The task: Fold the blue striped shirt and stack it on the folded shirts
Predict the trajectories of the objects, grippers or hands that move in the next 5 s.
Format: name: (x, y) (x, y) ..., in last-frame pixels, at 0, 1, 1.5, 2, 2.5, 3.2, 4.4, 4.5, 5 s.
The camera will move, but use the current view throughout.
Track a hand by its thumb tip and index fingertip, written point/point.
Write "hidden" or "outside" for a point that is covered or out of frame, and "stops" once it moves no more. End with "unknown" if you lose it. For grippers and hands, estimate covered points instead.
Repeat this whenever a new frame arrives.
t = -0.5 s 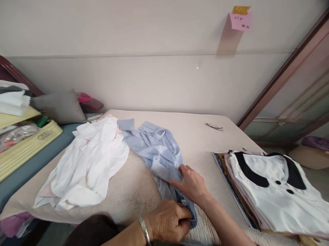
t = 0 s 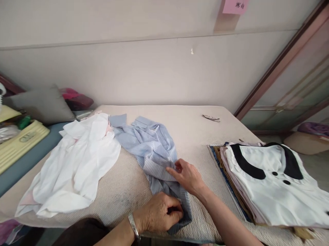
blue striped shirt: (154, 156) (152, 154) (153, 155) (154, 155) (154, 156) (152, 155) (148, 153) stops
left hand: (181, 216)/(185, 219) (154, 174)/(164, 170) (153, 168)/(153, 172) (150, 168)/(152, 163) (148, 166)/(146, 171) (129, 155)/(126, 152) (117, 152)/(113, 148) (117, 152)/(113, 149) (122, 155)/(122, 153)
right hand: (168, 169)/(176, 169) (165, 180)/(161, 177) (165, 176)/(164, 173) (174, 174)/(168, 170) (171, 167)/(168, 172) (175, 157)/(174, 166) (163, 183)/(164, 183) (164, 182)/(164, 183) (174, 171)/(177, 174)

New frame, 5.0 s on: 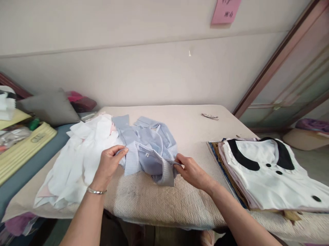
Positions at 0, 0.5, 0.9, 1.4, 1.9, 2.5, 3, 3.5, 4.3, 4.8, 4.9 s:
blue striped shirt: (150, 149) (132, 169) outside (168, 46) (164, 144) (166, 145) (166, 144) (169, 147) (171, 139) (170, 145) (169, 147)
left hand: (129, 151)/(128, 149) (29, 150)/(44, 151) (1, 95)/(19, 113) (72, 2)/(84, 28) (143, 163)/(142, 168) (125, 158)/(124, 156) (113, 151)/(115, 143) (151, 174)/(158, 167) (151, 154)/(143, 159) (147, 173)/(138, 170) (148, 176)/(139, 176)
right hand: (176, 164)/(179, 167) (223, 146)/(230, 163) (294, 37)/(302, 73) unknown

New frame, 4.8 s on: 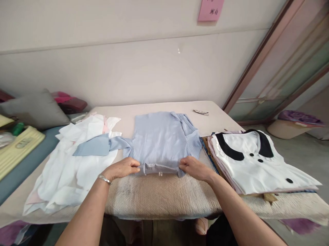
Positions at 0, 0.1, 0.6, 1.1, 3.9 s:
blue striped shirt: (162, 142) (161, 144) (161, 152) (162, 151) (159, 150)
left hand: (140, 171)/(131, 169) (141, 174)/(132, 174) (133, 145)/(132, 145) (138, 121)/(135, 124) (141, 122)/(138, 119)
right hand: (182, 167)/(188, 171) (183, 170)/(188, 173) (181, 168)/(186, 172) (178, 164)/(178, 169) (177, 172)/(178, 173)

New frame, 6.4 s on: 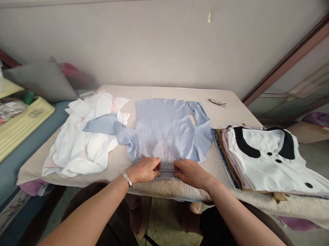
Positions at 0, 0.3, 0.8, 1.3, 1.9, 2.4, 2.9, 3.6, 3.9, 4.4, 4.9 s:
blue striped shirt: (166, 135) (166, 135) (160, 137) (155, 134) (164, 138) (168, 138) (168, 132) (171, 133) (170, 133) (163, 138) (170, 136)
left hand: (159, 173)/(158, 170) (155, 165)/(152, 161) (141, 166)/(136, 168) (142, 165)/(142, 165) (142, 168)/(138, 165) (134, 162)/(141, 163) (146, 171)/(150, 160) (147, 162)/(152, 163) (147, 166)/(151, 163) (136, 165)/(138, 165) (137, 161)/(136, 164)
right hand: (178, 172)/(179, 173) (182, 169)/(183, 167) (134, 145)/(136, 147) (100, 125)/(103, 125) (184, 92)/(182, 95) (145, 117)/(149, 114) (146, 109)/(149, 109) (152, 111)/(151, 108) (149, 111)/(150, 108) (156, 133)/(155, 128) (167, 146)/(163, 144)

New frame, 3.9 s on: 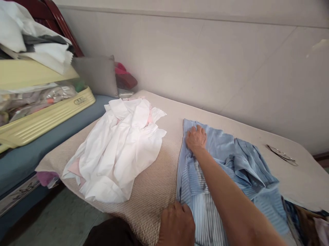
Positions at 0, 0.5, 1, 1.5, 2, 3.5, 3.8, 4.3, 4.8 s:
blue striped shirt: (221, 181) (221, 193) (225, 189) (228, 191) (227, 191) (232, 191) (234, 191) (236, 195) (225, 182)
left hand: (181, 220)/(184, 215) (171, 218)/(172, 216) (171, 209)/(167, 209) (174, 219)/(176, 212) (172, 204)/(171, 209) (175, 221)/(170, 219) (174, 228)/(171, 227) (179, 206)/(187, 205) (177, 203)/(183, 192)
right hand: (189, 134)/(191, 131) (203, 175)/(201, 166) (214, 199)/(207, 193) (226, 198)/(218, 193) (226, 200)/(218, 195) (195, 216)/(194, 218) (200, 218)/(196, 222) (203, 216)/(200, 216) (179, 130)/(184, 125)

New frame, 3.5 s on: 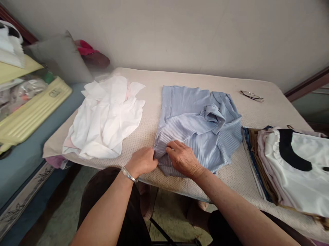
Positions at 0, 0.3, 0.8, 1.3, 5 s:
left hand: (155, 159)/(152, 160) (155, 163)/(152, 163) (156, 149)/(163, 148) (159, 151)/(164, 144) unknown
right hand: (170, 152)/(169, 154) (174, 153)/(171, 156) (174, 150)/(172, 151) (156, 98)/(161, 92) (179, 80)/(182, 80)

